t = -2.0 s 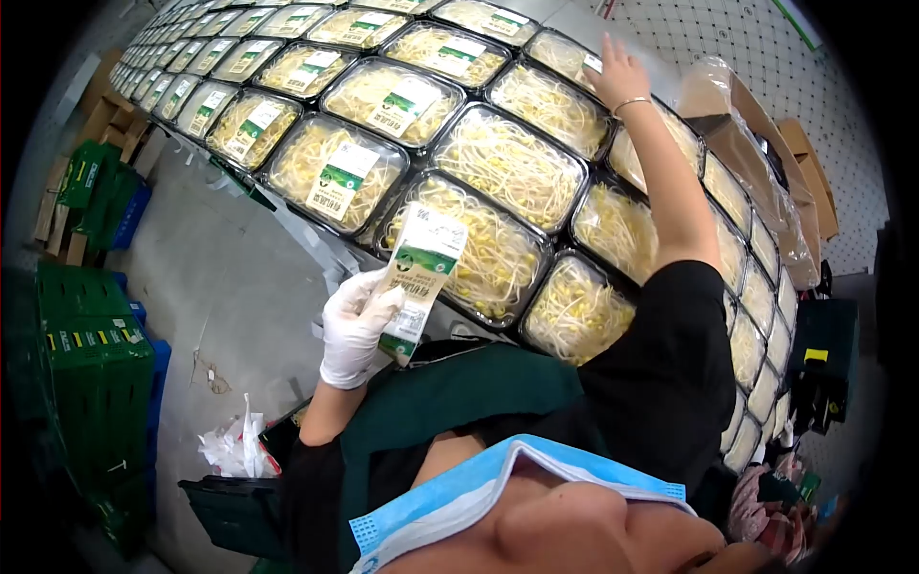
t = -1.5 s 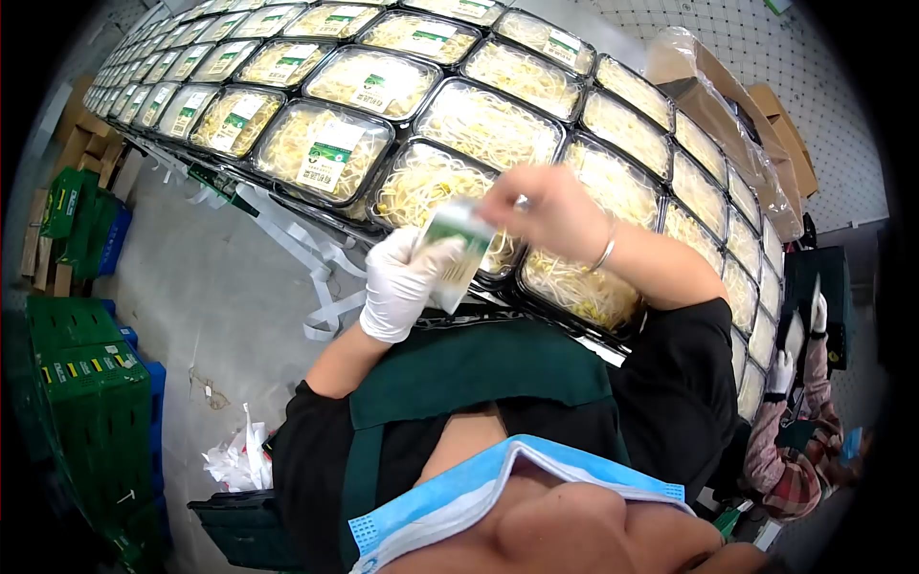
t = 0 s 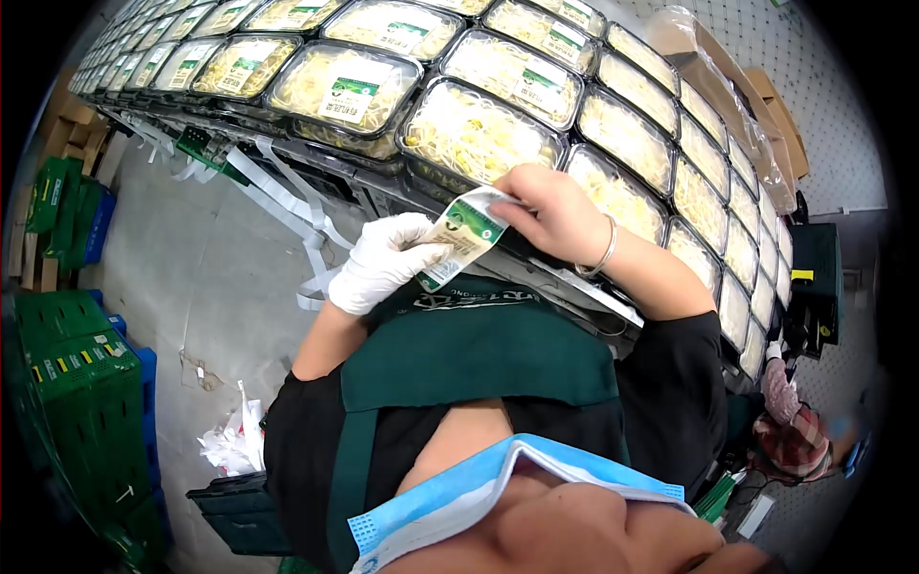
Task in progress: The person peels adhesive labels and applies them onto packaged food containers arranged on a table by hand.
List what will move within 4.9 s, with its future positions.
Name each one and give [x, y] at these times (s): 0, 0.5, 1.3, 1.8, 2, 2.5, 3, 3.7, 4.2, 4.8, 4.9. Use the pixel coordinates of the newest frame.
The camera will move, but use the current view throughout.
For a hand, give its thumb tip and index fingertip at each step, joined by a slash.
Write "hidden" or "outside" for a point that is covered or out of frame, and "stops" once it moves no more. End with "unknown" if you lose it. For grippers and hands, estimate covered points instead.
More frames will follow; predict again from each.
strip of green and white labels: [462, 237] [424, 247] [564, 288] [632, 339] [612, 305] [651, 294] [600, 224] [636, 196] [660, 242] [684, 355] [713, 390]
long white backing paper ribbon: [280, 194] [280, 194] [280, 194] [280, 194] [280, 194] hidden hidden hidden hidden [489, 315] [491, 306]
green and white adhesive label: hidden hidden hidden hidden [674, 158] [653, 157] stops
green and white adhesive label: hidden hidden hidden hidden hidden hidden hidden [687, 64] [736, 111] hidden hidden
left hand: [439, 256]/[444, 238] [412, 261]/[416, 253] [551, 300]/[551, 289] [616, 322]/[607, 314] [604, 327]/[596, 322] [651, 282]/[650, 261] [587, 240]/[585, 229] [615, 214]/[611, 209] [619, 269]/[623, 244] [541, 372]/[539, 369] [657, 384]/[658, 366]
right hand: [498, 213]/[495, 195] [504, 152]/[521, 120] [646, 230]/[662, 218] [662, 327]/[662, 318] [691, 156]/[701, 144] [671, 287]/[673, 271] [662, 99]/[676, 83] [693, 56]/[699, 51] [686, 239]/[679, 206] [743, 360]/[740, 349] [736, 369]/[734, 361]

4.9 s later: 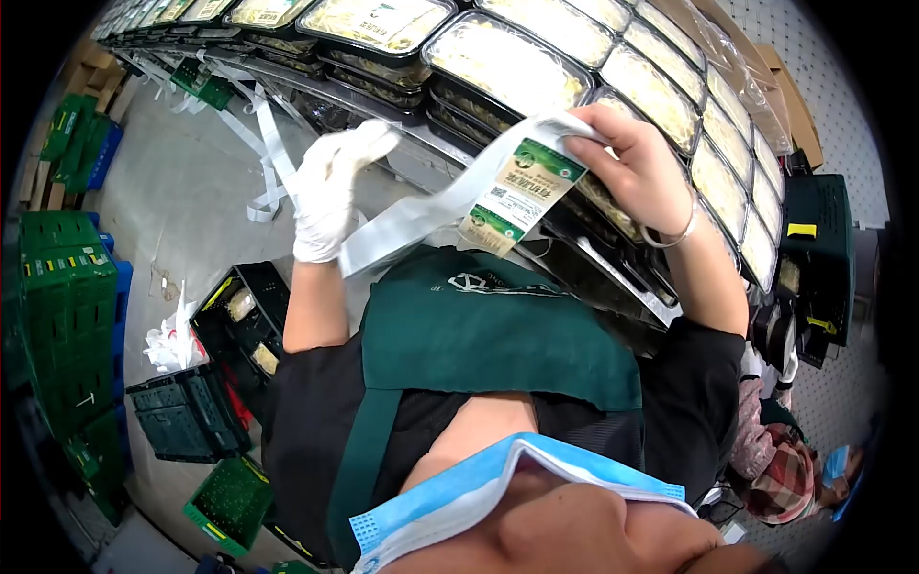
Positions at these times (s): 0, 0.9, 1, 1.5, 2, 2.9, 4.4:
strip of green and white labels: [524, 189] [432, 153] [435, 151] [440, 92] [458, 116] [462, 110] [536, 66]
left hand: [369, 148]/[375, 125] [437, 122]/[452, 95] [436, 121]/[439, 117] [401, 103]/[418, 98] [427, 138]/[439, 109] [449, 91]/[453, 74] [523, 76]/[525, 59]
right hand: [571, 142]/[560, 127] [456, 132]/[466, 121] [462, 121]/[471, 115] [519, 64]/[545, 13] [484, 77]/[498, 70] [477, 99]/[483, 91] [578, 31]/[565, 27]

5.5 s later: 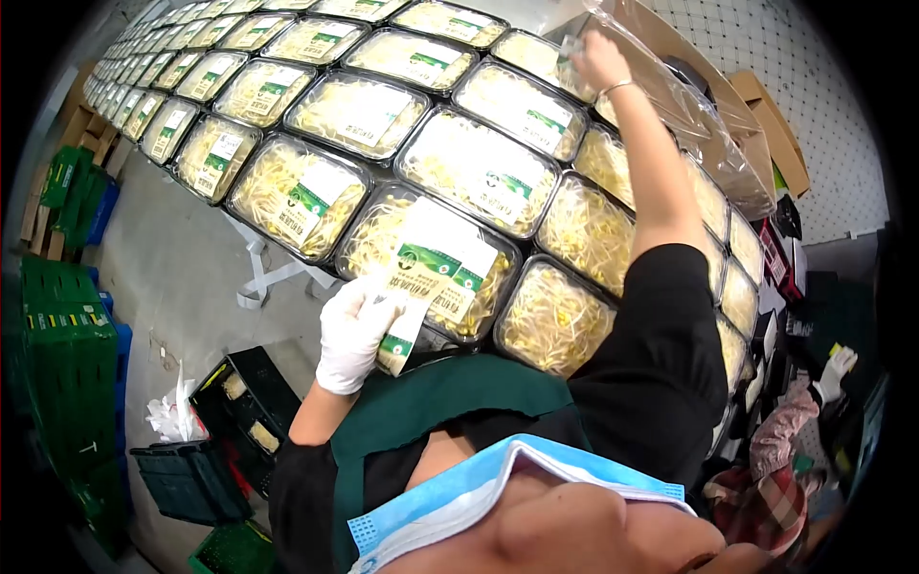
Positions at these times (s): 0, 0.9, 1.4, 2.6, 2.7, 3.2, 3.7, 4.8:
strip of green and white labels: [419, 280] [536, 317] [570, 357] [547, 442] [544, 424] [537, 413] [511, 442] [557, 501]
green and white adhesive label: [572, 65] [597, 94] [597, 94] hidden hidden hidden hidden hidden
green and white adhesive label: hidden [673, 126] [667, 158] [667, 158] [667, 158] hidden hidden hidden
green and white adhesive label: hidden hidden hidden hidden hidden [618, 328] [627, 267] [627, 267]
left hand: [396, 304]/[392, 288] [522, 340]/[519, 330] [535, 371]/[543, 339] [553, 420]/[545, 419] [535, 409]/[538, 394] [516, 431]/[514, 420] [487, 436]/[489, 425] [550, 483]/[545, 481]
right hand: [574, 53]/[585, 41] [681, 122]/[694, 108] [618, 346]/[618, 331] [670, 284]/[672, 278] [607, 358]/[609, 338] [653, 302]/[654, 296] [551, 450]/[554, 434] [584, 499]/[590, 492]

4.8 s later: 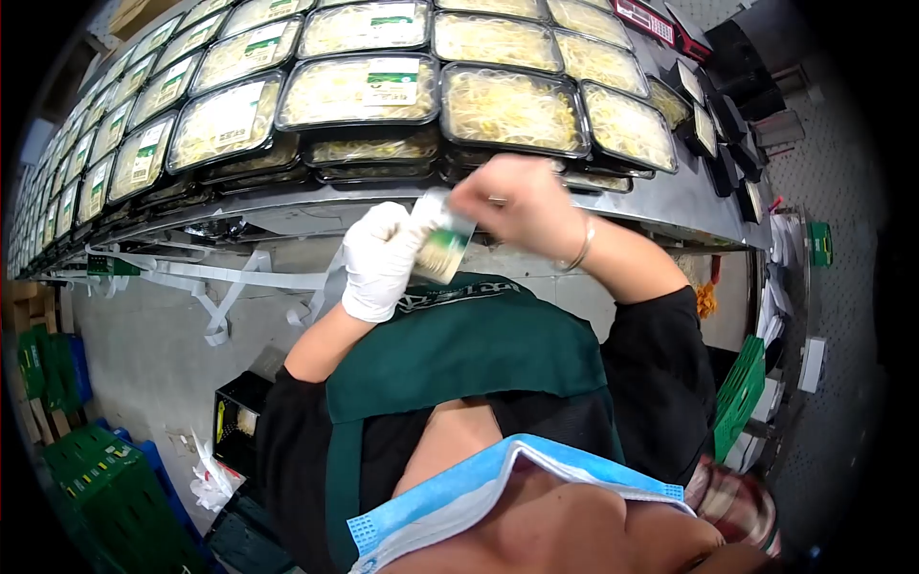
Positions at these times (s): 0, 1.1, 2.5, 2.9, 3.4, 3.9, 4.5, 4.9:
strip of green and white labels: [442, 241] [501, 173] [472, 116] [510, 74] [456, 77] [615, 118] [643, 174] [641, 176]
left hand: [420, 225]/[417, 230] [489, 194]/[479, 187] [452, 133]/[445, 116] [499, 81]/[493, 70] [455, 103]/[447, 89] [609, 126]/[601, 112] [616, 186]/[617, 176] [628, 171]/[625, 166]
right hand: [464, 208]/[466, 196] [523, 25]/[523, 8] outside [520, 73]/[514, 64] outside [624, 131]/[618, 117] [679, 161]/[664, 132] [660, 155]/[664, 148]

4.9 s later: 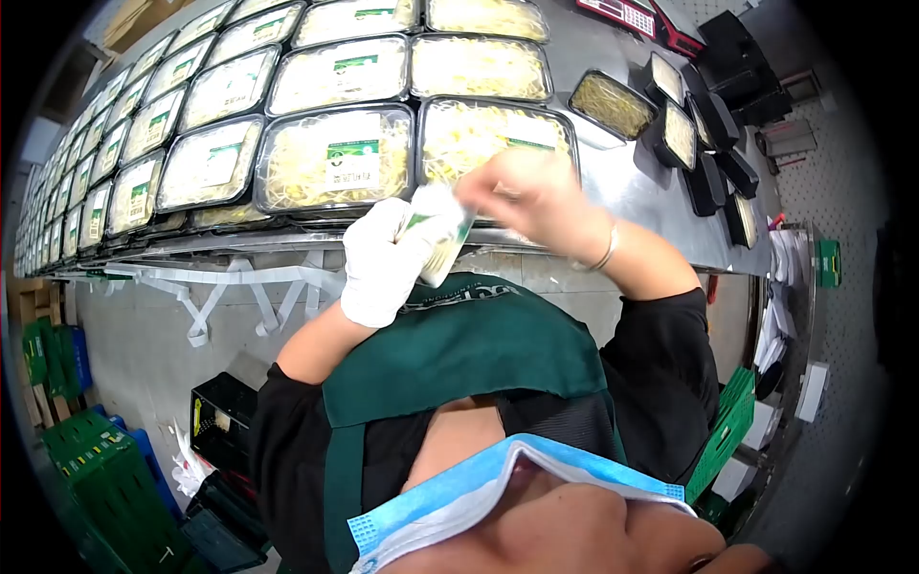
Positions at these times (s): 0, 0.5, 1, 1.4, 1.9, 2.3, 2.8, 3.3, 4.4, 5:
strip of green and white labels: [438, 232] [416, 175] [392, 147] [381, 130] [385, 112] [321, 150] [423, 262] [411, 254] hidden hidden
long white backing paper ribbon: [244, 276] [244, 276] [244, 276] [244, 276] [244, 276] [244, 276] [244, 276] [244, 276] [176, 367] [101, 350]
green and white adhesive label: hidden hidden outside [501, 13] [501, 13] [501, 13] [501, 13] hidden hidden hidden
left hand: [428, 225]/[424, 219] [378, 195]/[371, 165] [366, 186]/[372, 170] [355, 162]/[347, 135] [355, 147]/[351, 138] [290, 192]/[291, 187] [428, 283]/[432, 240] [398, 234]/[407, 241] [241, 458]/[245, 455] [224, 455]/[226, 455]
right hand: [470, 196]/[469, 187] [460, 147]/[439, 106] outside [430, 49]/[414, 26] outside outside [447, 270]/[447, 257] [434, 287]/[437, 262] [229, 368]/[216, 354] [116, 343]/[113, 338]

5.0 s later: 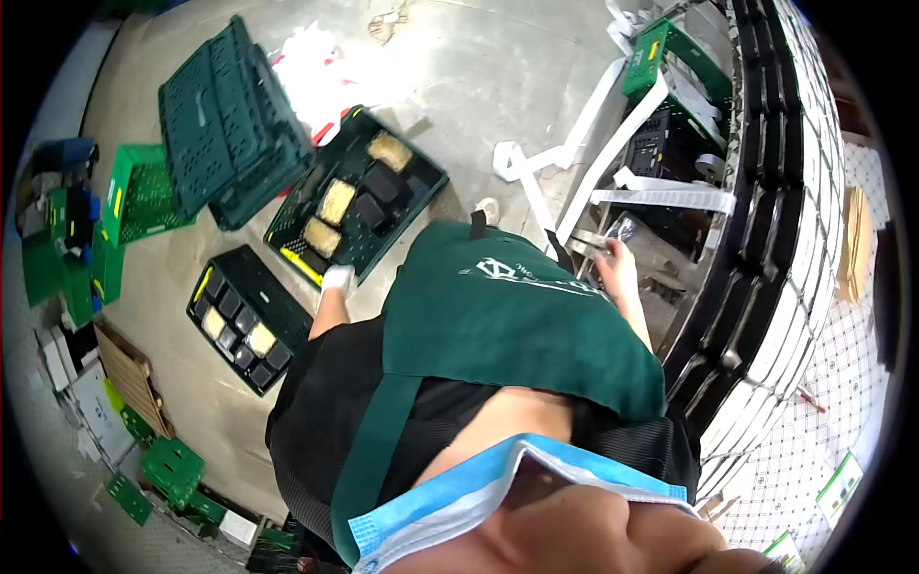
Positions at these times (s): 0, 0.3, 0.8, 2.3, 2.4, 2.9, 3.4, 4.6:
long white backing paper ribbon: [606, 158] [658, 74] outside hidden hidden hidden hidden hidden
left hand: [353, 274]/[352, 272] [374, 250]/[374, 254] outside unknown
right hand: [595, 257]/[606, 243] [599, 112]/[606, 98] outside outside outside unknown

